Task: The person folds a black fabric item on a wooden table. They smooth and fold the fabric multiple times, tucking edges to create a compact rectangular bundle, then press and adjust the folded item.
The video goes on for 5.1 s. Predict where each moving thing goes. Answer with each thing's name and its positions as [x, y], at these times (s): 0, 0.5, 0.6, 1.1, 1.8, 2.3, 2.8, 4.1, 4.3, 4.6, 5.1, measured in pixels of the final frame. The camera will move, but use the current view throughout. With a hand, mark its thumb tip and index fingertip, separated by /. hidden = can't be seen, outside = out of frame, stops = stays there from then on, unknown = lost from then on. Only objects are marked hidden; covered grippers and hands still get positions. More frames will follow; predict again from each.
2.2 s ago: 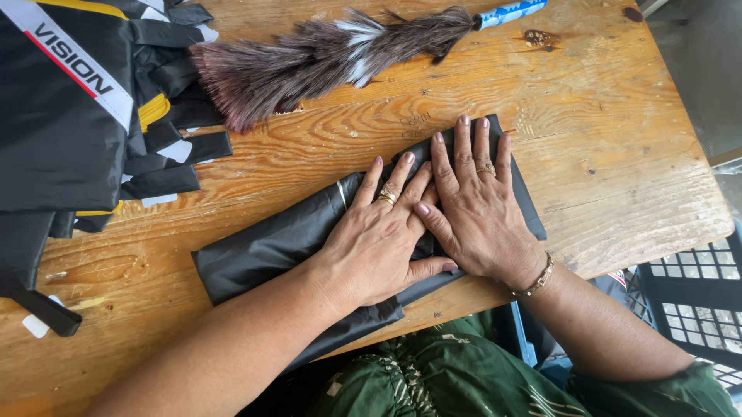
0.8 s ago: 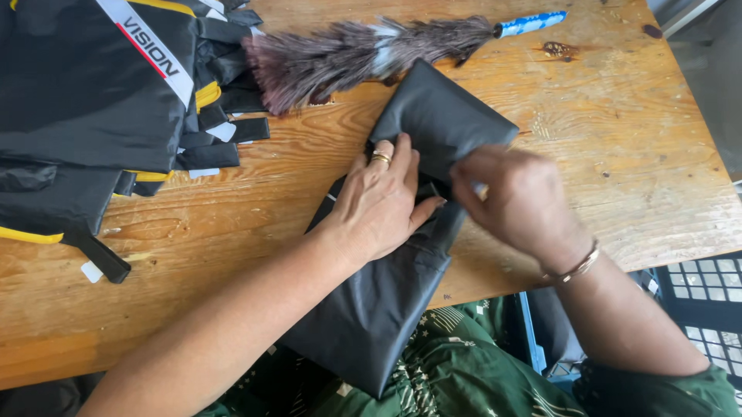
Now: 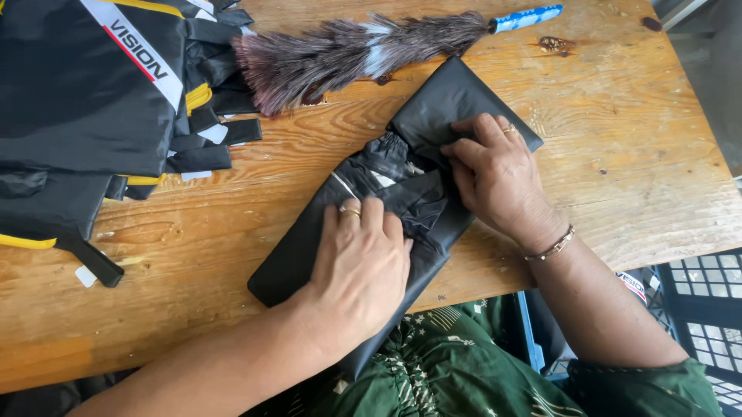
folded black fabric item: [394, 211] [396, 211] [395, 211] [395, 208] [386, 203] [395, 200] [395, 200] [410, 190] [411, 191] [412, 189] [407, 193]
left hand: [413, 242]/[388, 233] [431, 243]/[415, 190] [431, 239]/[413, 189] [427, 228]/[401, 172] [430, 217]/[425, 161] [431, 219]/[420, 176] [427, 216]/[434, 146] [428, 211]/[410, 141] [427, 211]/[411, 142] [429, 205]/[395, 139] [426, 215]/[380, 163]
right hand: [457, 161]/[448, 153] [451, 164]/[440, 158] [449, 165]/[441, 159] [442, 196]/[442, 153] [500, 140]/[482, 90] [447, 190]/[437, 147] [449, 202]/[436, 156] [454, 162]/[498, 118] [436, 179]/[496, 133] [455, 194]/[510, 154] [453, 213]/[491, 183]

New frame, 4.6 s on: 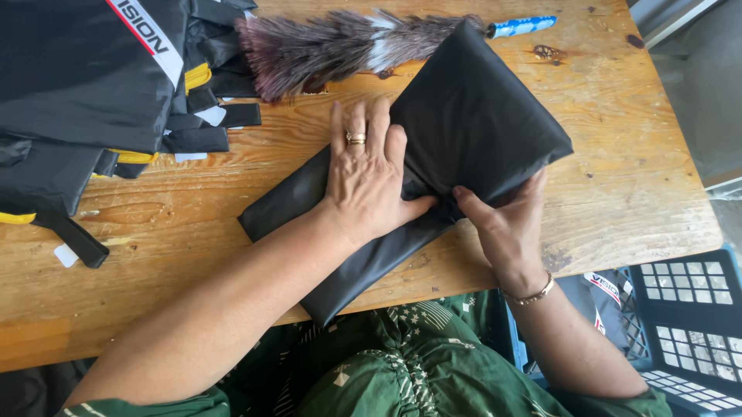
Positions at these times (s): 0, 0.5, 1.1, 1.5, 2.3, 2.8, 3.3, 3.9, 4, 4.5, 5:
folded black fabric item: [412, 183] [407, 186] [404, 173] [360, 197] [362, 199] [374, 195] [385, 184] [378, 181] stops
left hand: [427, 200]/[398, 132] [425, 209]/[382, 156] [401, 235]/[387, 210] [407, 243]/[402, 216] [337, 201]/[290, 142] [339, 196]/[265, 150] [328, 175]/[308, 123] [374, 181]/[284, 112] [377, 179]/[282, 103] [368, 180]/[346, 121] [368, 183]/[348, 130]
right hand: [454, 189]/[509, 152] [451, 208]/[489, 180] [439, 213]/[452, 205] [403, 236]/[422, 199] [412, 237]/[403, 203] [413, 243]/[410, 204] [399, 253]/[375, 226] [396, 247]/[382, 203] [403, 218]/[396, 152] [357, 211]/[367, 125] [358, 215]/[369, 132]

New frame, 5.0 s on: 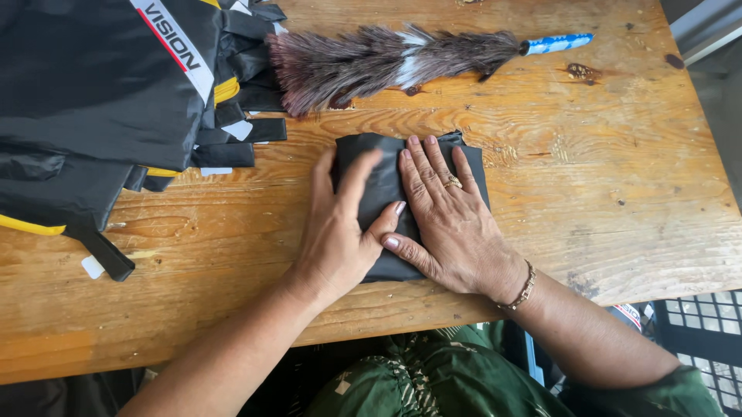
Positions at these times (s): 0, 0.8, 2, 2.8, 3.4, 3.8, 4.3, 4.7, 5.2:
folded black fabric item: [408, 205] [438, 121] [455, 121] [460, 133] [455, 170] [460, 175] [450, 175] [457, 192] [457, 200]
left hand: [395, 208]/[379, 155] [418, 175]/[362, 111] [449, 182]/[404, 151] [408, 229]/[410, 131] [423, 277]/[412, 198] [423, 248]/[441, 213] [407, 283]/[405, 190] [413, 292]/[410, 211] [407, 302]/[417, 225]
right hand: [384, 241]/[400, 157] [453, 163]/[476, 46] [452, 182]/[482, 107] [463, 196]/[486, 152] [466, 255]/[475, 191] [459, 255]/[466, 193] [520, 252]/[467, 180] [492, 145]/[469, 92] [488, 171]/[465, 137]

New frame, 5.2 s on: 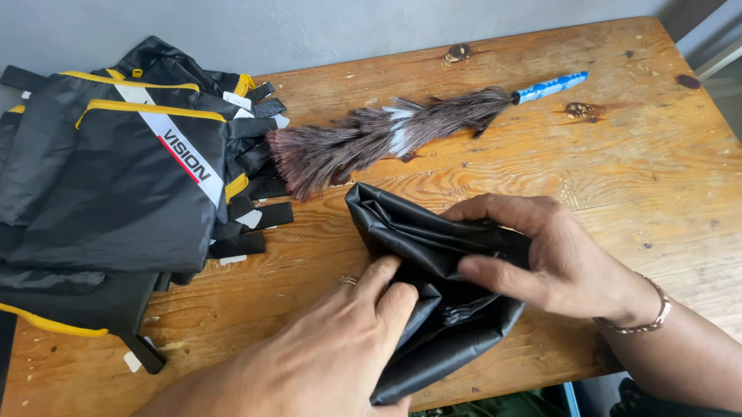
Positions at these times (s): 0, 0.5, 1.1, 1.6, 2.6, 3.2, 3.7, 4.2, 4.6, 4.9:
folded black fabric item: [443, 290] [449, 295] [438, 279] [445, 226] [427, 249] [441, 228] [460, 232] [433, 243] [422, 233] [423, 235]
left hand: [405, 398]/[409, 314] [399, 401]/[428, 338] [402, 351]/[456, 306] [425, 273]/[422, 242] [423, 313]/[344, 174] [419, 284]/[364, 178] [425, 288]/[382, 189] [413, 263]/[346, 195] [403, 230]/[375, 238] [392, 223]/[402, 220]
right hand: [466, 266]/[445, 225] [470, 259]/[439, 238] [495, 263]/[453, 254] [510, 216]/[479, 228] [455, 283]/[461, 221] [468, 246]/[488, 191] [488, 206]/[501, 167] [435, 198]/[442, 165] [429, 322]/[423, 207] [452, 305]/[422, 211]

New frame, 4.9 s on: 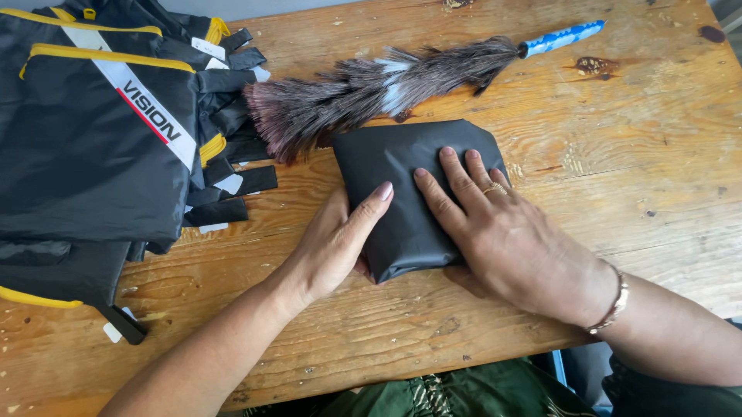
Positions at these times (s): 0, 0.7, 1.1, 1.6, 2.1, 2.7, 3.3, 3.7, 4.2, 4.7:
folded black fabric item: [420, 199] [429, 190] [428, 190] [429, 188] [427, 188] [427, 190] [439, 199] [438, 176] [428, 171] [447, 213]
left hand: [387, 185]/[397, 183] [410, 234]/[389, 205] [427, 262]/[338, 139] [394, 257]/[417, 189] [394, 264]/[406, 202] [399, 261]/[408, 183] [411, 222]/[388, 179] [404, 237]/[367, 140] [407, 238]/[342, 150] [421, 272]/[376, 174]
right hand: [448, 273]/[419, 173] [447, 216]/[423, 172] [418, 234]/[412, 177] [471, 220]/[439, 169] [482, 211]/[472, 164] [482, 212]/[476, 167] [457, 201]/[487, 111] [500, 198]/[509, 69] [526, 197]/[534, 114] [513, 226]/[495, 205]

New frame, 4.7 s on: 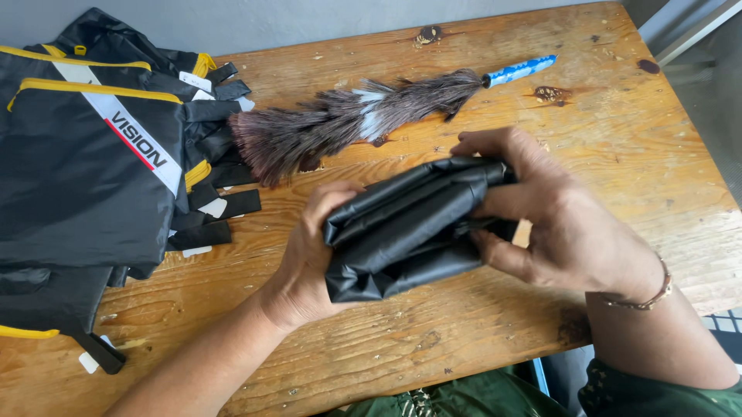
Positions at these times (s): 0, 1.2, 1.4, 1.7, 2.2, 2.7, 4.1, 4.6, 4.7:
folded black fabric item: [415, 229] [422, 219] [428, 211] [433, 209] [433, 209] [434, 209] [396, 206] [386, 203] [384, 202]
left hand: [396, 287]/[350, 195] [398, 268]/[390, 270] [427, 279]/[395, 251] [421, 275]/[378, 277] [406, 264]/[377, 249] [395, 257]/[362, 260] [420, 272]/[363, 211] [413, 246]/[351, 190] [410, 239]/[350, 188]
right hand: [472, 238]/[457, 220] [449, 211]/[463, 185] [445, 204]/[455, 178] [458, 191]/[478, 192] [474, 197]/[494, 195] [479, 191]/[500, 195] [439, 257]/[449, 207] [426, 232]/[443, 180] [422, 226]/[440, 172]

